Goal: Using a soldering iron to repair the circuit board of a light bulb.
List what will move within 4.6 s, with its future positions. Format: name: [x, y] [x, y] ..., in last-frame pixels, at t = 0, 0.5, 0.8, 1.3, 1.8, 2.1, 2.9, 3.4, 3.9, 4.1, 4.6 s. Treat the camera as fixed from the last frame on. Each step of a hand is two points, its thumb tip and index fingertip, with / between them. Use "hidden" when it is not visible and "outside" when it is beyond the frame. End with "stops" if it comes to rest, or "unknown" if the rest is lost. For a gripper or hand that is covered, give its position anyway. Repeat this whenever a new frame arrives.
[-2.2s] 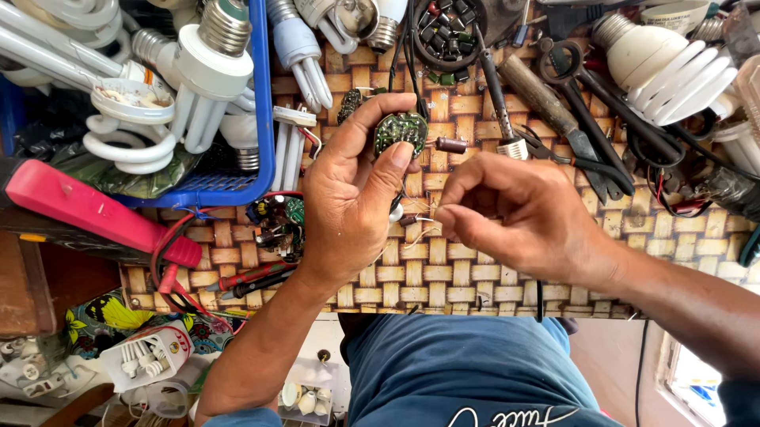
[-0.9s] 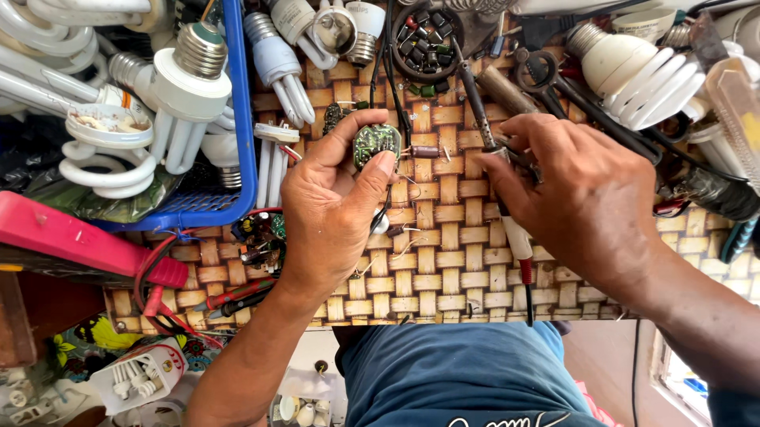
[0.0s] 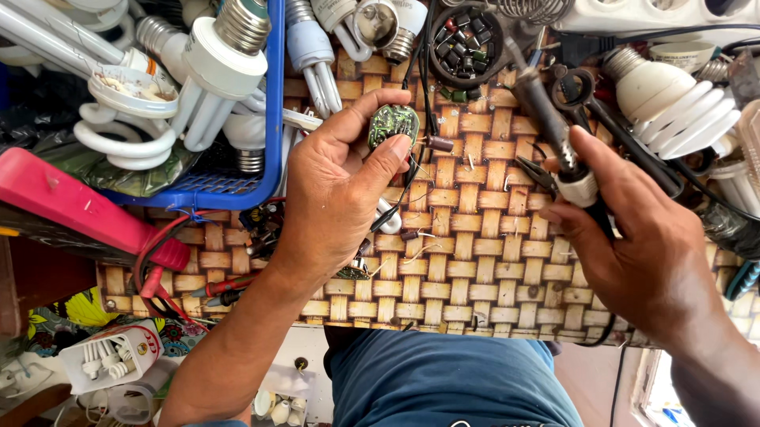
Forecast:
small round green circuit board: [393, 128] [397, 129] [399, 133] [402, 138] [403, 141] [403, 145] stops
soldering iron with white collar: [574, 180] [554, 184] [554, 186] [547, 181] stops
left hand: [407, 141]/[407, 98] [411, 146]/[417, 103] [409, 150]/[417, 110] [412, 154]/[422, 116] [414, 158]/[424, 119] [411, 160]/[421, 123] [408, 158]/[406, 120] [411, 163]/[407, 124] stops
right hand: [550, 213]/[583, 130] [545, 210]/[570, 151] [541, 203]/[564, 158] [535, 192]/[555, 157] [530, 189]/[546, 157] [529, 189]/[542, 159] [530, 191]/[547, 157] [528, 190]/[546, 155] [528, 192]/[546, 158] stops

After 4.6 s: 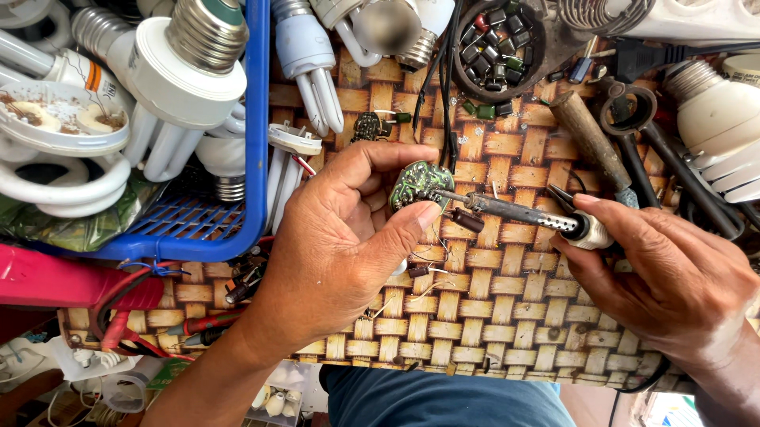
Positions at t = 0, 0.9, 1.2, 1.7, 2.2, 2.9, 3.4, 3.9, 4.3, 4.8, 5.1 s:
small round green circuit board: [422, 186] [425, 187] [425, 188] [422, 190] [421, 189] [420, 188] [426, 190] [445, 190] stops
soldering iron with white collar: [582, 228] [582, 230] [584, 232] [585, 236] [593, 239] [598, 244] [608, 227] [524, 230] [527, 234] [528, 227] [526, 225]
left hand: [430, 211]/[430, 157] [434, 212]/[431, 158] [435, 214]/[431, 160] [431, 213]/[434, 161] [432, 213]/[429, 159] [429, 212]/[427, 158] [436, 214]/[431, 158] [457, 214]/[444, 162] [459, 221]/[442, 157] [457, 220]/[446, 161] [453, 217]/[443, 161]
right hand: [560, 233]/[585, 199] [562, 237]/[585, 203] [564, 240]/[589, 202] [563, 241]/[593, 207] [566, 239]/[607, 218] [581, 253]/[617, 232] [576, 244]/[613, 198] [469, 258]/[511, 231] [471, 251]/[505, 232] [473, 246]/[501, 227] [471, 243]/[503, 223]

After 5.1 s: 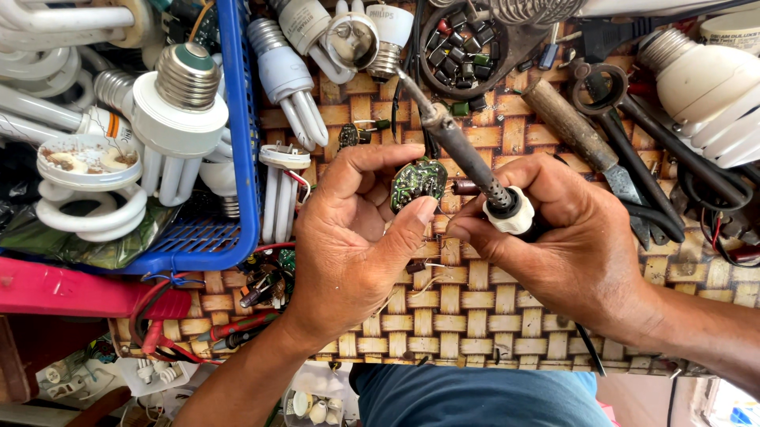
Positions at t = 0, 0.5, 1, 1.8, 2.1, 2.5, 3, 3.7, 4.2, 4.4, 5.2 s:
small round green circuit board: [418, 184] [419, 189] [417, 180] [427, 187] [426, 188] [423, 183] [423, 188] [422, 188] [422, 192] [411, 186] [404, 178]
soldering iron with white collar: [507, 208] [502, 207] [517, 213] [508, 198] [506, 198] [503, 203] [496, 202] [494, 207] [492, 208] [538, 192] [604, 217]
left hand: [427, 205]/[414, 156] [427, 204]/[420, 158] [419, 199]/[423, 144] [436, 210]/[435, 146] [433, 212]/[434, 153] [433, 207]/[430, 148] [437, 210]/[433, 156] [431, 207]/[435, 152] [431, 212]/[442, 156] [422, 210]/[438, 159] [412, 198]/[426, 150]
right hand: [457, 230]/[485, 208] [456, 236]/[484, 206] [467, 243]/[492, 214] [462, 233]/[477, 198] [461, 233]/[483, 207] [459, 234]/[479, 201] [456, 235]/[475, 208] [457, 244]/[474, 210] [459, 251]/[474, 212] [516, 224]/[514, 178] [579, 231]/[603, 183]

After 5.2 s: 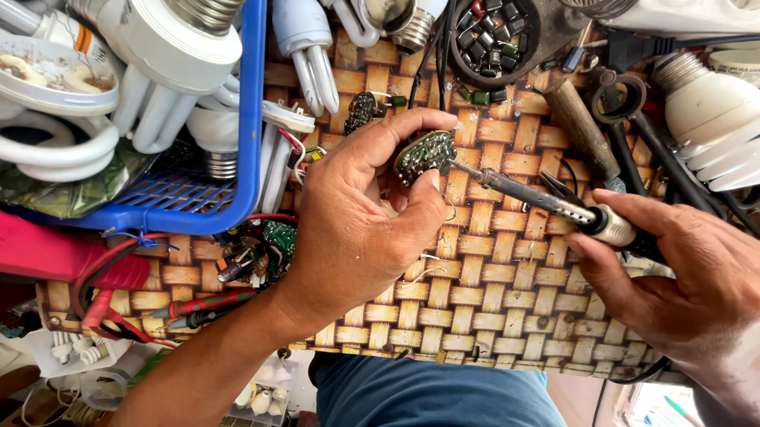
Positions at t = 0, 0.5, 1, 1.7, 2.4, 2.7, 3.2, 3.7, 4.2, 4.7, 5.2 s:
soldering iron with white collar: [604, 224] [602, 223] [597, 222] [595, 224] [607, 221] [611, 219] [617, 215] stops
right hand: [578, 236]/[607, 192] [574, 236]/[601, 192] [575, 234]/[599, 193] [570, 234]/[597, 196] [573, 231]/[608, 192] [570, 225]/[616, 187] [577, 228]/[623, 184] [579, 226]/[623, 180] [582, 225]/[628, 178] stops

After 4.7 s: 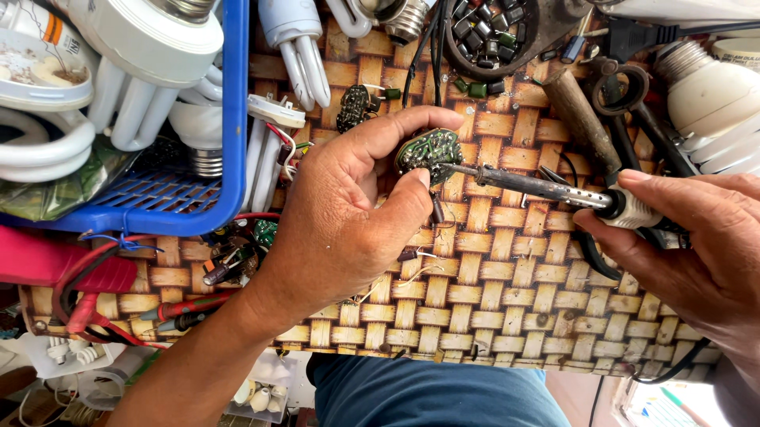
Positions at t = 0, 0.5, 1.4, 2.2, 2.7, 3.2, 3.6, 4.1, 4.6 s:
small round green circuit board: [429, 154] [428, 155] [429, 155] [431, 155] [432, 154] [433, 154] [435, 154] [443, 153] [445, 150]
soldering iron with white collar: [625, 206] [625, 208] [625, 207] [628, 205] [626, 204] [626, 209] [651, 197] [640, 203] [636, 200]
left hand: [423, 177]/[464, 129] [425, 178]/[462, 129] [425, 178]/[463, 125] [428, 178]/[465, 129] [427, 177]/[463, 128] [427, 176]/[464, 126] [432, 176]/[462, 122] [449, 187]/[446, 113] [463, 200]/[432, 114]
right hand: [586, 219]/[635, 175] [590, 220]/[635, 174] [591, 218]/[638, 177] [595, 211]/[647, 175] [593, 212]/[644, 177] [590, 213]/[645, 181] [613, 225]/[659, 165] [614, 223]/[643, 174] [609, 221]/[640, 167]

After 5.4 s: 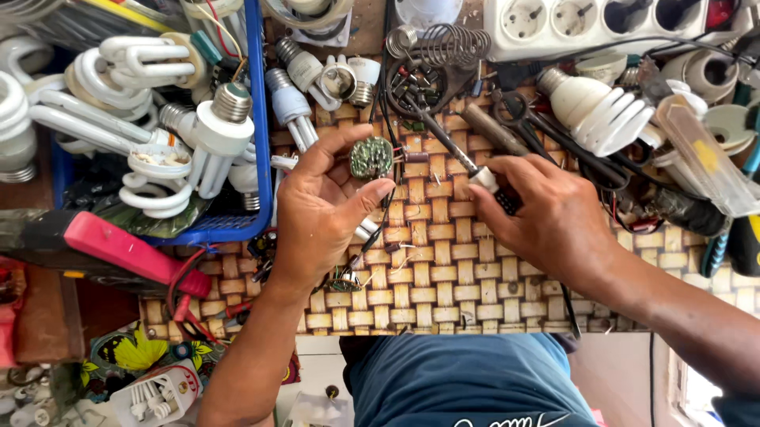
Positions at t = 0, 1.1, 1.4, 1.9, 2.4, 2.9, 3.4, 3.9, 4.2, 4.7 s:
small round green circuit board: [372, 158] [437, 189] [472, 210] [463, 188] [469, 200] [474, 203] [470, 196] [473, 181] [471, 180] [466, 185]
soldering iron with white collar: [482, 180] [501, 167] stops
left hand: [389, 185]/[367, 130] [408, 178]/[445, 179] [446, 201]/[469, 196] [446, 176]/[475, 154] [451, 189]/[480, 175] [455, 193]/[482, 173] [450, 185]/[476, 171] [449, 187]/[469, 153] [453, 203]/[461, 155] [460, 212]/[461, 167]
right hand: [472, 190]/[488, 167] [494, 201]/[494, 143] [501, 197]/[489, 175] [543, 174]/[529, 147] [505, 167]/[505, 155] [496, 168]/[498, 143] [494, 191]/[514, 172] [506, 212]/[519, 202] [512, 228]/[515, 213] [488, 201]/[509, 181]

